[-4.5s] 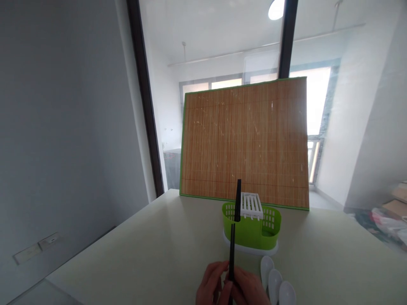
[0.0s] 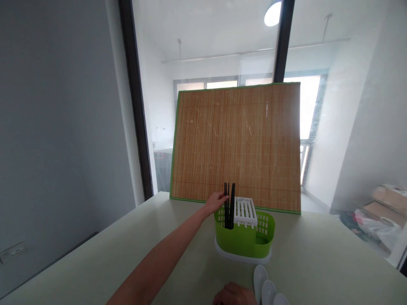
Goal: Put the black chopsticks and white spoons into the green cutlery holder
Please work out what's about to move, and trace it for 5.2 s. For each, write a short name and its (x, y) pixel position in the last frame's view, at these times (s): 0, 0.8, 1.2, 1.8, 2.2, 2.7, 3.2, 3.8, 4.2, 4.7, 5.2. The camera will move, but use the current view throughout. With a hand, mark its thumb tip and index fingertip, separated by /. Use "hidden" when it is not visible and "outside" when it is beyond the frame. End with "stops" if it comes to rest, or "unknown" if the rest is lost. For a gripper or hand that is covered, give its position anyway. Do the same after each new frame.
white plastic spoon: (259, 285) (259, 285) (259, 285) (259, 285) (256, 286) (245, 272) (236, 287) (218, 216) (222, 209) (224, 214) (225, 215)
left hand: (229, 197)/(228, 200) (229, 199)/(228, 197) (215, 203)/(214, 198) (249, 300)/(247, 304) outside (243, 288)/(237, 291) (237, 284)/(236, 282) (211, 207)/(209, 205) (220, 200)/(218, 199) (221, 206)/(219, 201) (244, 273)/(243, 272)

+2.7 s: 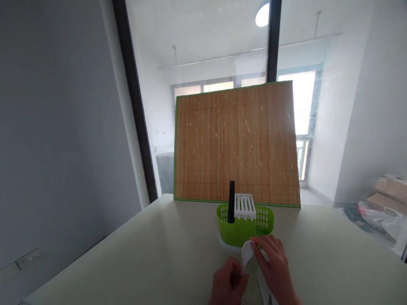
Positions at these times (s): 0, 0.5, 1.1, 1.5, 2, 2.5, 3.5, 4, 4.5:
white plastic spoon: (246, 260) (237, 271) (218, 209) (223, 205) (225, 210) stops
white plastic spoon: (264, 288) (264, 288) (264, 288) (264, 288) (264, 288) (264, 288) (250, 274) (234, 255) (225, 203)
left hand: (246, 276)/(240, 279) (240, 271)/(239, 271) (212, 202)/(210, 202) (221, 197)/(220, 197) (222, 203)/(220, 198) (247, 263)/(246, 262) (245, 260)/(243, 263) (224, 230)/(224, 232) (222, 189)/(221, 189)
right hand: (255, 247)/(251, 243) (246, 269)/(238, 257) (254, 258)/(249, 247) (249, 257)/(242, 252) (248, 254)/(240, 249) (267, 258)/(265, 258) (250, 254)/(245, 249) stops

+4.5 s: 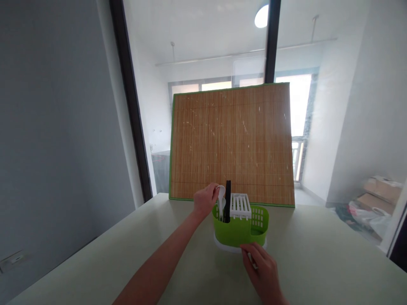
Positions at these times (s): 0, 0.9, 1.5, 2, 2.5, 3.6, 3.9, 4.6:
white plastic spoon: (272, 294) (272, 294) (272, 294) (270, 293) (235, 254) (236, 255) (213, 206) (221, 211)
left hand: (218, 189)/(217, 189) (218, 200)/(215, 193) (263, 283)/(258, 269) (269, 285)/(267, 285) (230, 236)/(230, 235) (232, 241)/(234, 237) (204, 194)/(203, 191) (219, 202)/(218, 201)
right hand: (246, 255)/(241, 250) (246, 253)/(241, 249) (265, 239)/(263, 235) (265, 238)/(263, 235) (244, 250)/(243, 241) (232, 264)/(232, 272) (230, 269)/(226, 267) (231, 275)/(226, 277)

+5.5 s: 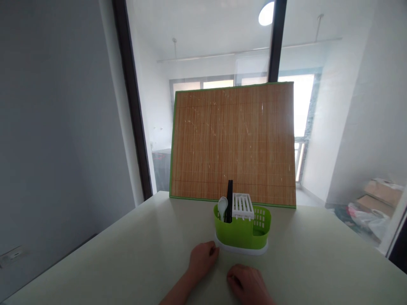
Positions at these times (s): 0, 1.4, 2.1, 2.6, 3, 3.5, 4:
green cutlery holder: (242, 229) (241, 229) (287, 225) (327, 227) (335, 227) stops
right hand: (232, 279)/(228, 282) (253, 238)/(257, 239) (307, 236)/(308, 237) (349, 239)/(351, 240) (362, 244)/(363, 238) (271, 273)/(276, 284) (245, 283)/(248, 284)

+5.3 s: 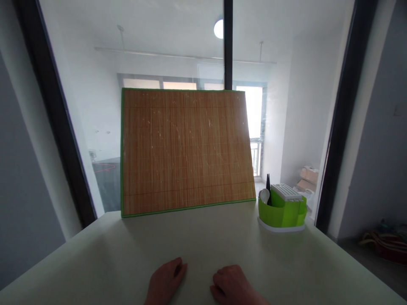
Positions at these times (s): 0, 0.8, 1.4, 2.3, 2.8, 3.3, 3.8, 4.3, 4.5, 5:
green cutlery holder: (282, 211) (282, 211) (282, 211) (282, 211) (282, 211) (279, 214) (235, 238) (216, 247) (216, 249) (219, 251)
left hand: (185, 264)/(179, 274) (185, 264)/(179, 275) (185, 264)/(179, 276) (185, 263)/(180, 274) (185, 264)/(180, 274) (185, 264)/(182, 273) (184, 264)/(181, 273) (182, 258)/(179, 270) (181, 257)/(178, 270) (193, 218)/(184, 207)
right hand: (215, 289)/(218, 288) (215, 290)/(218, 289) (215, 289)/(219, 289) (217, 288)/(221, 288) (275, 214)/(279, 207) (269, 210)/(271, 212) (220, 237)/(222, 237) (200, 249)/(198, 250) (200, 251)/(199, 250) (200, 297)/(190, 297)

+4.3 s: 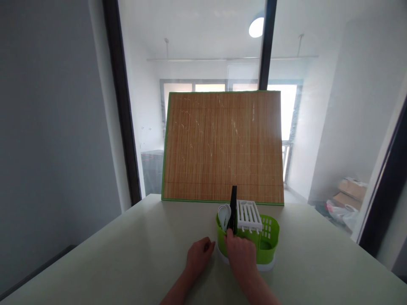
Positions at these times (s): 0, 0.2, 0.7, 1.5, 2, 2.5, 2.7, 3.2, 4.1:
white plastic spoon: hidden hidden hidden hidden hidden (179, 208) (140, 264) (116, 290) (114, 300)
white plastic spoon: hidden hidden hidden hidden hidden (180, 209) (142, 266) (119, 293) (117, 301)
white plastic spoon: (225, 220) (225, 220) (225, 220) (228, 222) (228, 221) (181, 210) (144, 266) (121, 294) (123, 304)
left hand: (212, 242)/(209, 252) (212, 242)/(209, 252) (226, 208)/(217, 198) (231, 210)/(226, 212) (229, 210)/(226, 212) (184, 186)/(180, 187) (162, 227)/(160, 227) (144, 258)/(145, 257) (147, 249)/(145, 244)
right hand: (231, 238)/(229, 238) (231, 239)/(230, 238) (232, 278)/(223, 275) (230, 283)/(223, 283) (230, 285)/(223, 286) (230, 287)/(222, 287) (227, 291)/(220, 292) stops

